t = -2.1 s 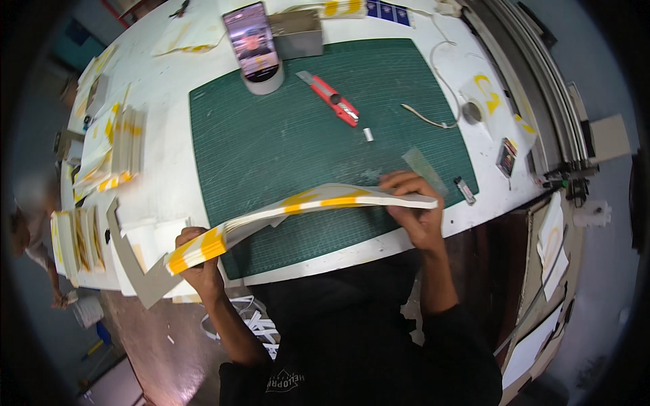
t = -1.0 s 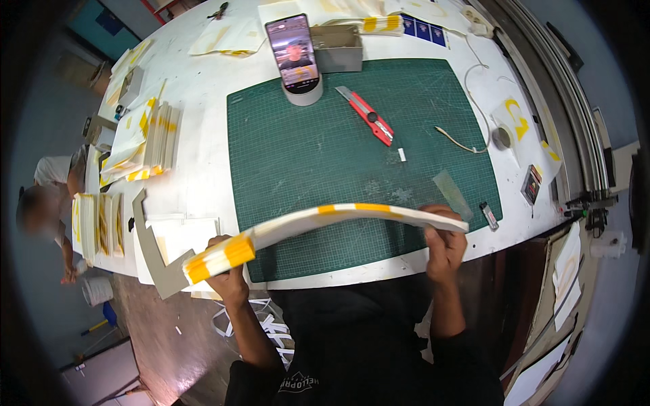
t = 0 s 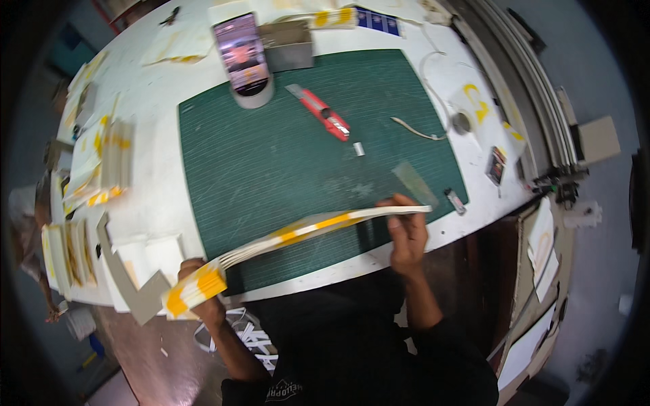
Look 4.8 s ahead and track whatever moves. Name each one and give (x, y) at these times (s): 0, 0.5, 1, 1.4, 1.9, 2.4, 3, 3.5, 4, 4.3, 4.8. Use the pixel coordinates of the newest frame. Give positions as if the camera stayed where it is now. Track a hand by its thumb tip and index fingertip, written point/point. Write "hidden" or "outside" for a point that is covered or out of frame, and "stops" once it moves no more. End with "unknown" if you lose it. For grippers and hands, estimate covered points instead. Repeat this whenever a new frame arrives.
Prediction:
stack of white and yellow printed sheets: (300, 229) (306, 246) (296, 246) (300, 246) (294, 247) (301, 251) (295, 226) (300, 225) (300, 230) (295, 221) (301, 225)
left hand: (208, 273)/(203, 267) (203, 283)/(172, 272) (199, 279)/(181, 263) (211, 278)/(183, 270) (207, 279)/(189, 271) (197, 273)/(189, 268) (187, 270)/(184, 270) (201, 246)/(190, 243) (311, 278)/(313, 265) (311, 276)/(312, 262) (305, 275)/(305, 260)
right hand: (392, 219)/(393, 195) (385, 228)/(402, 196) (389, 225)/(400, 196) (396, 224)/(404, 200) (398, 223)/(402, 204) (404, 217)/(395, 209) (395, 210)/(398, 205) (376, 200)/(386, 195) (387, 198)/(395, 197) (386, 195)/(392, 193) (381, 192)/(387, 189)

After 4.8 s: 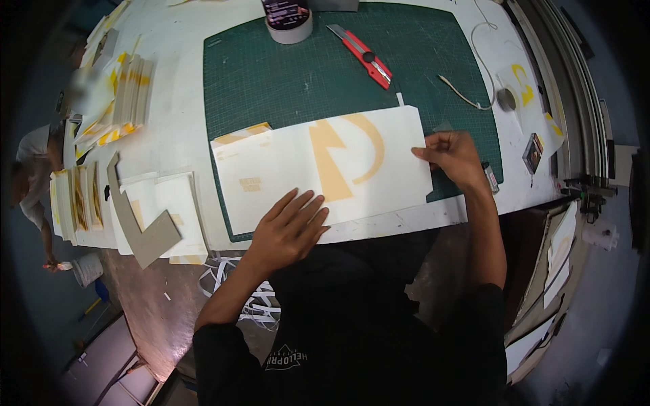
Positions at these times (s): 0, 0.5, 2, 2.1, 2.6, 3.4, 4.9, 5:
stack of white and yellow printed sheets: (325, 173) (324, 174) (324, 173) (328, 173) (320, 170) (334, 174) stops
left hand: (322, 228)/(325, 211) (314, 227)/(320, 211) (305, 227)/(311, 214) (307, 229)/(313, 215) (331, 215)/(324, 201) (366, 134)/(364, 122) stops
right hand: (416, 150)/(422, 149) (410, 155)/(420, 151) (416, 177)/(424, 175) (420, 170)/(429, 161) (389, 195)/(386, 186) (382, 219)/(386, 200) (390, 187)/(416, 172) (390, 188)/(416, 172)

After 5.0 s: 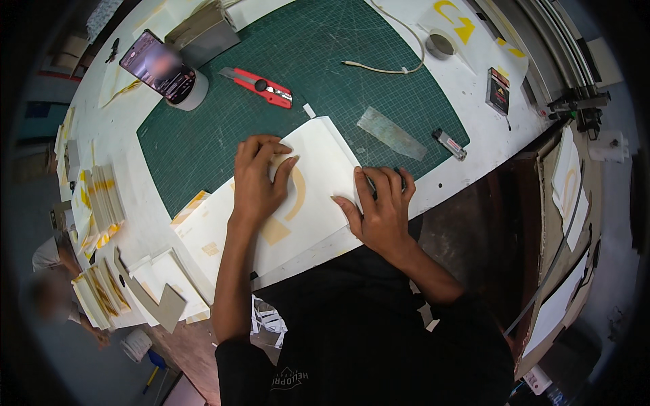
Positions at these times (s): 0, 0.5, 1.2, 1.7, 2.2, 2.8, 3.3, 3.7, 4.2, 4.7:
stack of white and yellow printed sheets: (274, 215) (270, 217) (309, 143) stops
white sheet with yellow logo: (274, 215) (274, 215) (270, 219) (272, 214) (270, 215) (263, 223) stops
left hand: (291, 160)/(287, 152) (292, 160)/(289, 152) (294, 161)/(288, 152) (302, 157)/(284, 138) (302, 157)/(285, 136) (279, 154)/(271, 137) (272, 166)/(271, 145) stops
right hand: (338, 200)/(359, 174) (341, 197)/(360, 171) (349, 169)/(354, 152) (323, 134)/(318, 120) (318, 142)/(330, 134) (307, 216)/(300, 190) (298, 187)/(289, 168) (294, 194)/(286, 173) stops

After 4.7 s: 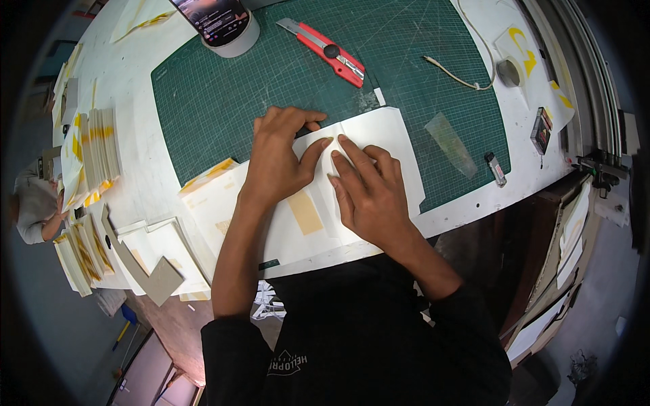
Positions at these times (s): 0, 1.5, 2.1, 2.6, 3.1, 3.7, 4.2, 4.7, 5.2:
translucent plastic creasing strip: (451, 145) (451, 145) (451, 145) (451, 145) (451, 145) (451, 145) (451, 145) (366, 199) (344, 108)
left hand: (322, 142)/(322, 120) (325, 146)/(321, 116) (330, 146)/(327, 126) (328, 148)/(334, 141) (325, 145)/(335, 139) (324, 143)/(330, 132) (336, 156)/(332, 134) (338, 157)/(334, 136) (338, 158)/(328, 113)
right hand: (337, 183)/(339, 156) (337, 176)/(343, 159) (337, 179)/(344, 155) (356, 164)/(348, 152) (369, 194)/(364, 169) (380, 222)/(380, 200) (436, 136)/(463, 124) (381, 204)/(378, 187) (358, 119)/(356, 104)

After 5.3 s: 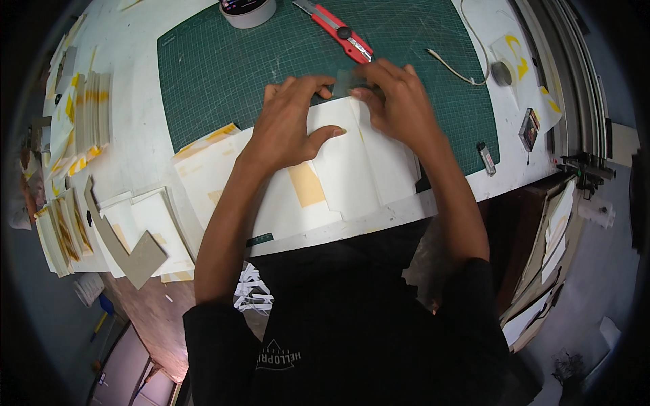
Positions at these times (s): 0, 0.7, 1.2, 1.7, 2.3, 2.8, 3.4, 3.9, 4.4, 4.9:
white sheet with yellow logo: (289, 185) (289, 182) (287, 180) (299, 180) (301, 181) (291, 176) (332, 204) (231, 97) (273, 158) (294, 175)
translucent plastic creasing strip: (347, 82) (368, 214) (442, 176) stops
left hand: (340, 131)/(332, 89) (330, 118)/(343, 105) (334, 103)/(338, 87) (335, 113)/(334, 82) (343, 143)/(353, 110) (353, 147)/(340, 114) (338, 228)/(317, 167) (105, 95)/(112, 80) (179, 211)/(169, 199) (226, 237)/(200, 241)
right hand: (359, 93)/(359, 80) (387, 222)/(377, 213) (350, 216)/(352, 184) (399, 183)/(424, 153) (392, 161)/(410, 141) (392, 186)/(403, 182) (482, 207)/(408, 145) (404, 221)/(357, 154) (394, 158)/(389, 144) (383, 162)/(380, 155)

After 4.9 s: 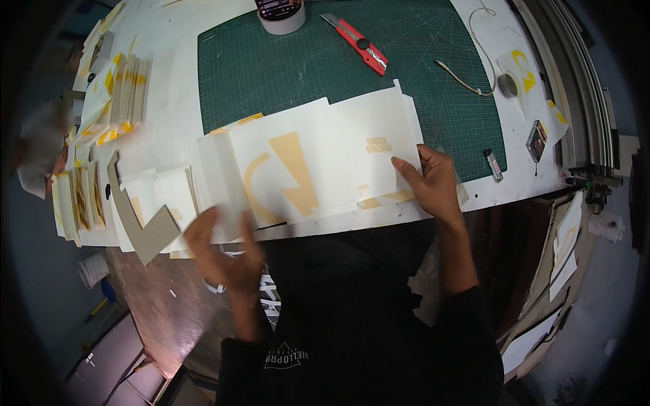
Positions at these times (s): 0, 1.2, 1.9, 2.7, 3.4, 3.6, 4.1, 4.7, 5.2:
white sheet with yellow logo: (313, 167) (312, 166) (313, 167) (316, 170) (290, 175) (290, 169) (289, 173) stops
left hand: (243, 210)/(218, 207) (348, 214)/(351, 193) (350, 215)/(351, 194) unknown
right hand: (395, 161)/(394, 156) (400, 171)/(397, 163) (400, 189)/(412, 172) (392, 197)/(407, 183) (330, 232)/(311, 205) (333, 186)/(333, 158) (329, 163)/(332, 138) stops

